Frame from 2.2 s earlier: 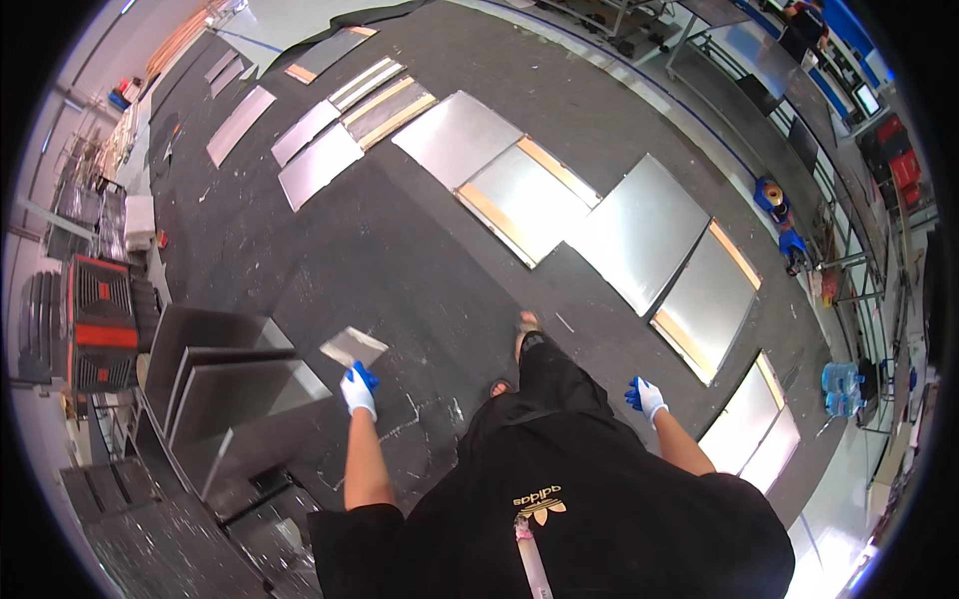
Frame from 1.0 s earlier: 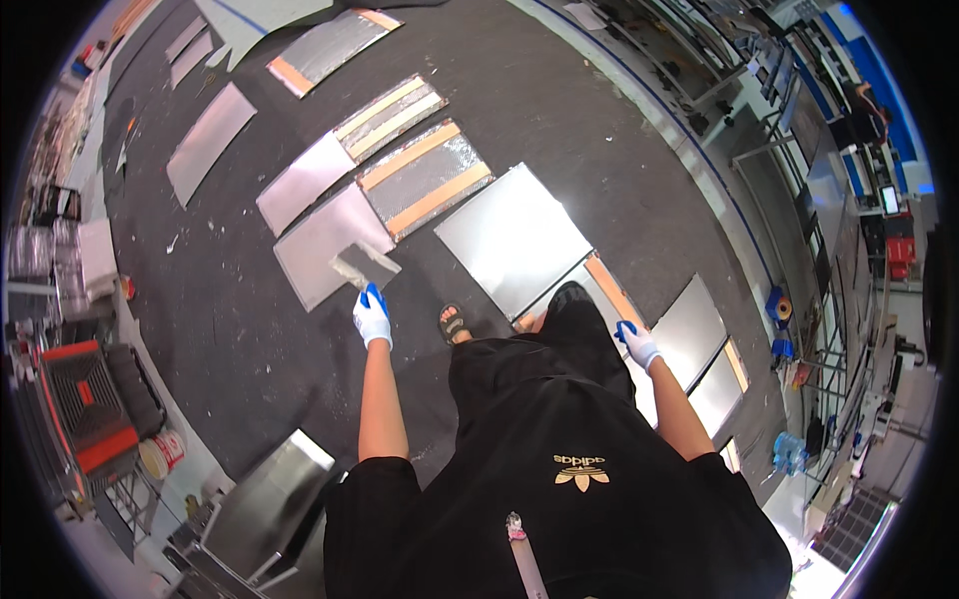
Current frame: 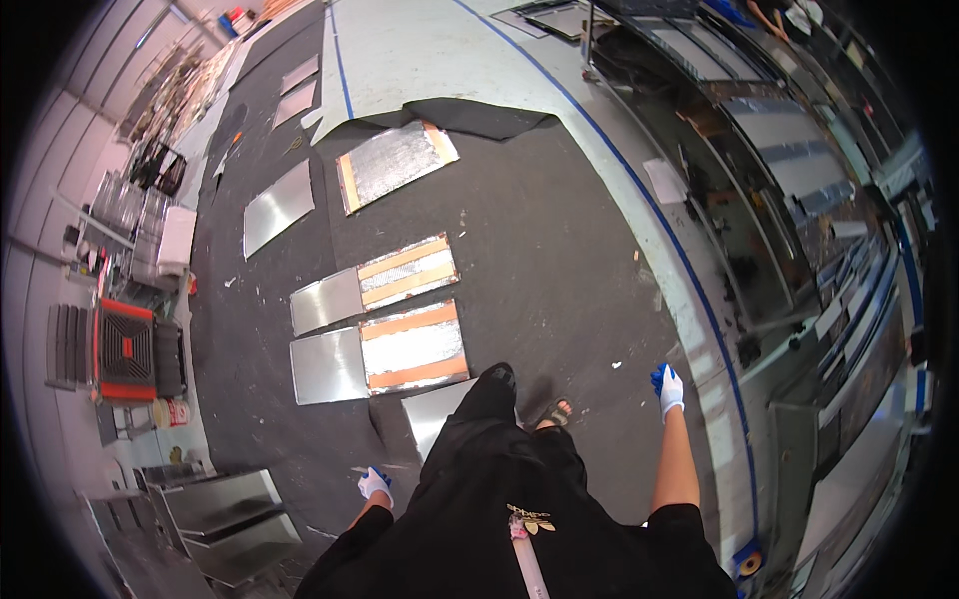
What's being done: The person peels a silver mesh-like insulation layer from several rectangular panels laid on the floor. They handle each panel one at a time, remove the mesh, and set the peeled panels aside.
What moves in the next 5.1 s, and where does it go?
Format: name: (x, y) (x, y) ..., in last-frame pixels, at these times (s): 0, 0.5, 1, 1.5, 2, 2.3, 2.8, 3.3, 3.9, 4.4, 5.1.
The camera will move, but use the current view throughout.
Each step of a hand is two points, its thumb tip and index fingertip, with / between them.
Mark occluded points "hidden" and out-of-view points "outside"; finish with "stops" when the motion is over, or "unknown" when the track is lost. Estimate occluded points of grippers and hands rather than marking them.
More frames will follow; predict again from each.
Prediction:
small square metal plate: (370, 472) (457, 312) (434, 217) (457, 221) (409, 156) (424, 139) (437, 110) (470, 97) (418, 74) (393, 105) (388, 108)
left hand: (368, 465)/(375, 470) (446, 316)/(436, 322) (426, 211)/(434, 212) (445, 210)/(463, 203) (395, 153)/(404, 159) (412, 140)/(421, 145) (433, 106)/(439, 111) (470, 101)/(473, 97) (418, 71)/(423, 74) (462, 121)/(465, 119) (456, 142)/(460, 143)
right hand: (665, 363)/(657, 366) (630, 246)/(625, 255) (630, 243)/(633, 255) (551, 80)/(555, 86) (497, 71)/(502, 77) (453, 46)/(459, 49) (471, 39)/(477, 41) (416, 38)/(420, 41) (412, 71)/(418, 73) (392, 98)/(394, 95) (413, 131)/(409, 124)

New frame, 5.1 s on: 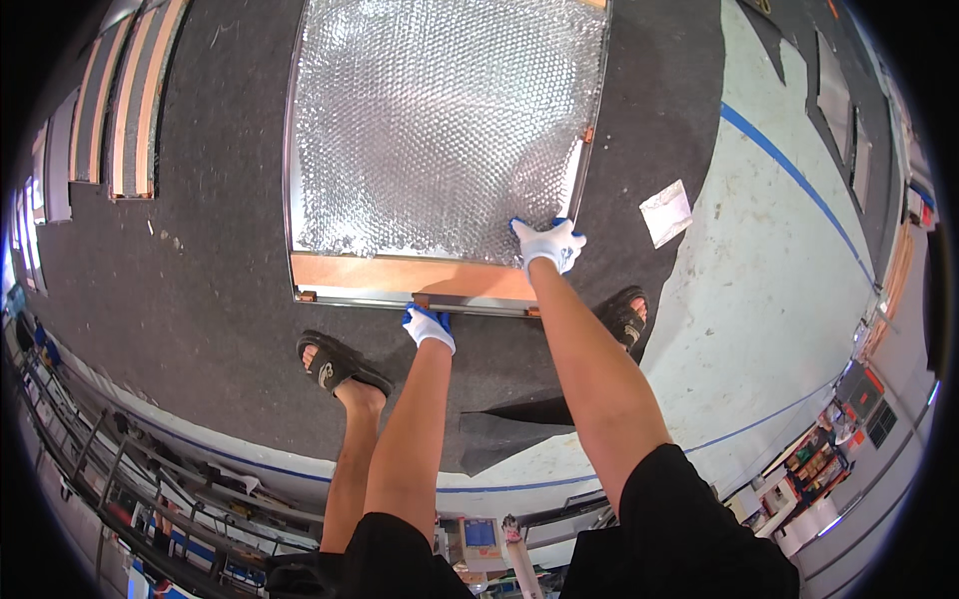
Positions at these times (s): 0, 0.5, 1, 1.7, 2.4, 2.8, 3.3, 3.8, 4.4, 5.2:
large silver honeycomb mesh sheet: (442, 123) (505, 176) (593, 192) (570, 187) (680, 292) (816, 291) (447, 80) (441, 145) hidden hidden
wide metal panel with wooden end strips: (444, 132) (444, 132) (444, 132) (427, 145) (409, 102) hidden hidden hidden (331, 181) (454, 136)
left hand: (409, 297)/(412, 299) (396, 303)/(405, 312) (303, 301)/(285, 301) (296, 241)/(285, 246) (263, 271)/(275, 275) unknown
right hand: (516, 224)/(562, 228) (682, 246)/(665, 224) (743, 301)/(736, 289) (701, 301)/(693, 295) (805, 401)/(805, 373) (849, 386)/(846, 339) (595, 201)/(595, 196) (558, 246)/(579, 250) (574, 221)/(551, 239) (666, 211)/(670, 234)

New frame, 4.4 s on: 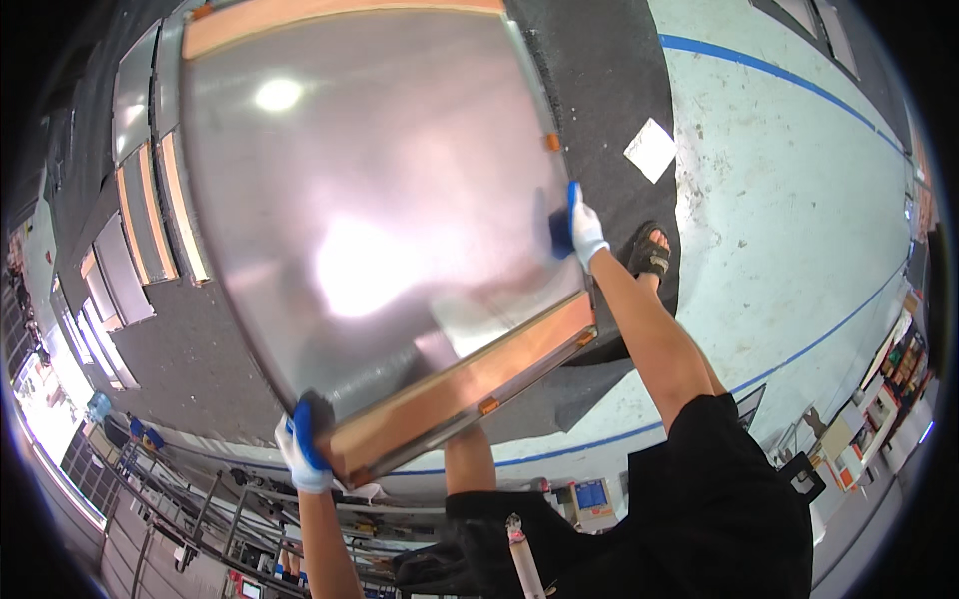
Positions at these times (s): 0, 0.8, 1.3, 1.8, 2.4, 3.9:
small square metal plate: (650, 150) (657, 145) (653, 151) (581, 333) (239, 303) (187, 306)
wide metal panel with wooden end strips: (382, 217) (460, 154) stops
left hand: (302, 409)/(315, 400) (362, 316)/(359, 316) (433, 295)/(437, 285) (428, 379)/(434, 365) (194, 444)/(202, 430) (201, 245)/(189, 247)
right hand: (572, 186)/(565, 206) (660, 149)/(674, 167) (655, 155)/(653, 162) (599, 320)/(616, 296) (296, 255)/(317, 239) (222, 243)/(238, 222)

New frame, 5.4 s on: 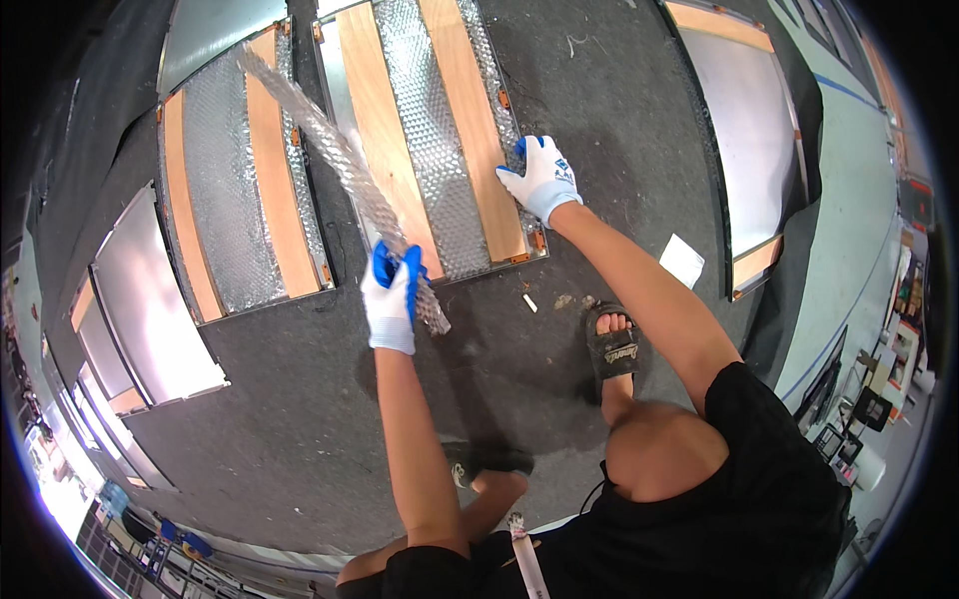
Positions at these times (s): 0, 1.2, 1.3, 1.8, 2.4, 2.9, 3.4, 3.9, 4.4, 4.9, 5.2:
thin silver mesh strip: (348, 172) (387, 190) (386, 190) (383, 184) (370, 187) (430, 104) (278, 180) (303, 160) (331, 193) (320, 214) (320, 215)
thin silver mesh strip: (496, 102) (502, 109) (502, 109) (501, 105) (561, 48) (416, 112) (342, 124) (371, 179) (365, 187) (361, 200) (358, 204)
left hand: (412, 248)/(400, 238) (444, 277)/(423, 265) (445, 278)/(424, 265) (445, 273)/(427, 259) (438, 266)/(414, 253) (508, 194)/(485, 184) (342, 249)/(335, 245) (368, 236)/(343, 223) (406, 242)/(397, 229) (384, 268)/(376, 251) (383, 267)/(375, 252)
right hand: (505, 173)/(525, 153) (479, 71)/(492, 70) (481, 70)/(493, 68) (481, 71)/(492, 67) (568, 8)/(578, 16) (537, 61)/(554, 52) (375, 122)/(341, 102) (378, 149)/(359, 143) (429, 192)/(417, 148) (452, 190)/(433, 176) (466, 193)/(439, 179)

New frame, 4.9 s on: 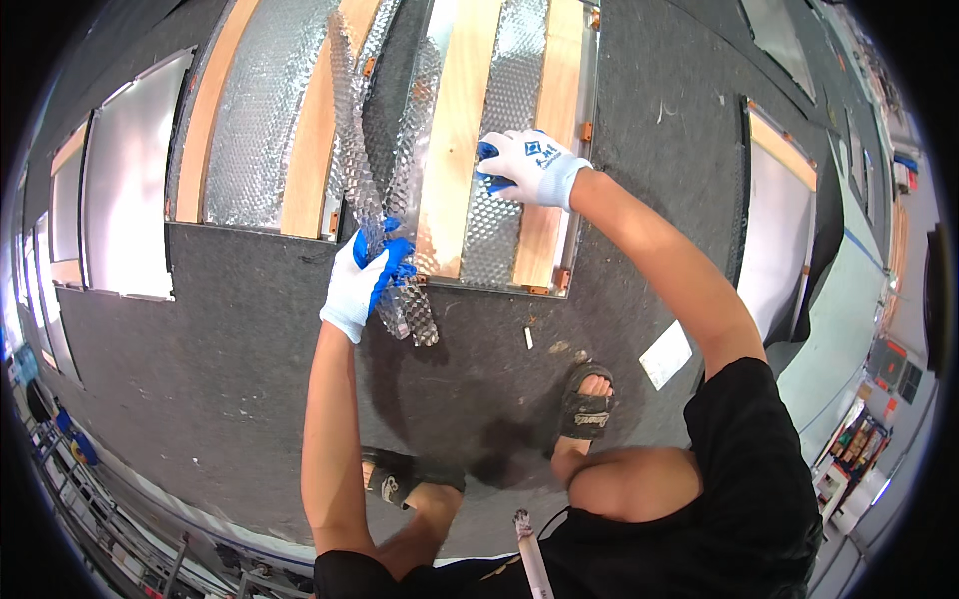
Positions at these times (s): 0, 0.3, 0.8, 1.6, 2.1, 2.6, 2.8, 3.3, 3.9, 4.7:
narrow metal panel with two long wooden slats: (505, 127) (505, 127) (505, 127) (505, 127) (505, 127) (505, 127) (505, 127) (505, 127) (503, 133) (568, 164)
thin silver mesh strip: (354, 157) (353, 159) (354, 171) (315, 158) (359, 186) (345, 196) (346, 194) (357, 176) (367, 198) (359, 192)
thin silver mesh strip: (408, 162) (404, 164) (402, 173) (363, 145) (381, 174) (375, 170) (373, 168) hidden hidden hidden
short silver mesh piece: (491, 232) (491, 232) (490, 235) (455, 299) (432, 204) (412, 202) (410, 200) (422, 213) (427, 223) (418, 214)
long wide silver mesh strip: (515, 72) (515, 72) (515, 72) (515, 72) (515, 72) (516, 63) (517, 61) (382, 168) (358, 167) (338, 152)
left hand: (401, 243)/(397, 223) (400, 242)/(396, 222) (401, 243)/(397, 222) (370, 233)/(366, 210) (430, 241)/(420, 230) (409, 246)/(406, 233) (406, 247)/(405, 235) (401, 248)/(366, 217) (400, 262)/(388, 236) (388, 257)/(378, 228)
right hand: (500, 195)/(487, 172) (512, 203)/(491, 178) (519, 209)/(499, 184) (529, 276)/(519, 264) (449, 254)/(461, 256) (509, 156)/(510, 122) (520, 131)/(526, 109) (454, 293)/(449, 263) (524, 221)/(537, 191) (651, 228)/(658, 227)

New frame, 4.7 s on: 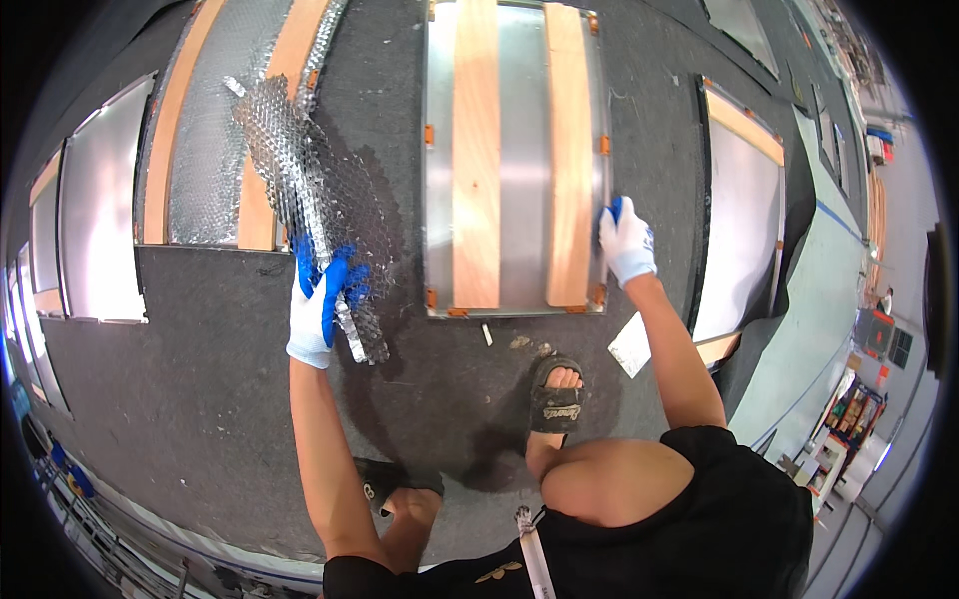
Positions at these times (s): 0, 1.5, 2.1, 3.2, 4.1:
narrow metal panel with two long wooden slats: (518, 157) (610, 206) stops
thin silver mesh strip: (307, 202) (379, 152) (343, 155) (378, 140) (368, 172)
thin silver mesh strip: hidden hidden (388, 155) (400, 156) (383, 181)
short silver mesh piece: (360, 217) (475, 256) (475, 256) (461, 238) (454, 230)
long wide silver mesh strip: (285, 165) (358, 147) (428, 93) (465, 104) (465, 104)
left hand: (337, 263)/(328, 236) (391, 246)/(397, 230) (409, 253)/(347, 224) (403, 218)/(369, 171) (391, 217)/(349, 176)
right hand: (607, 213)/(615, 213) (383, 193)/(411, 158) (451, 121)/(450, 111) (467, 237)/(492, 205) (446, 258)/(495, 203)

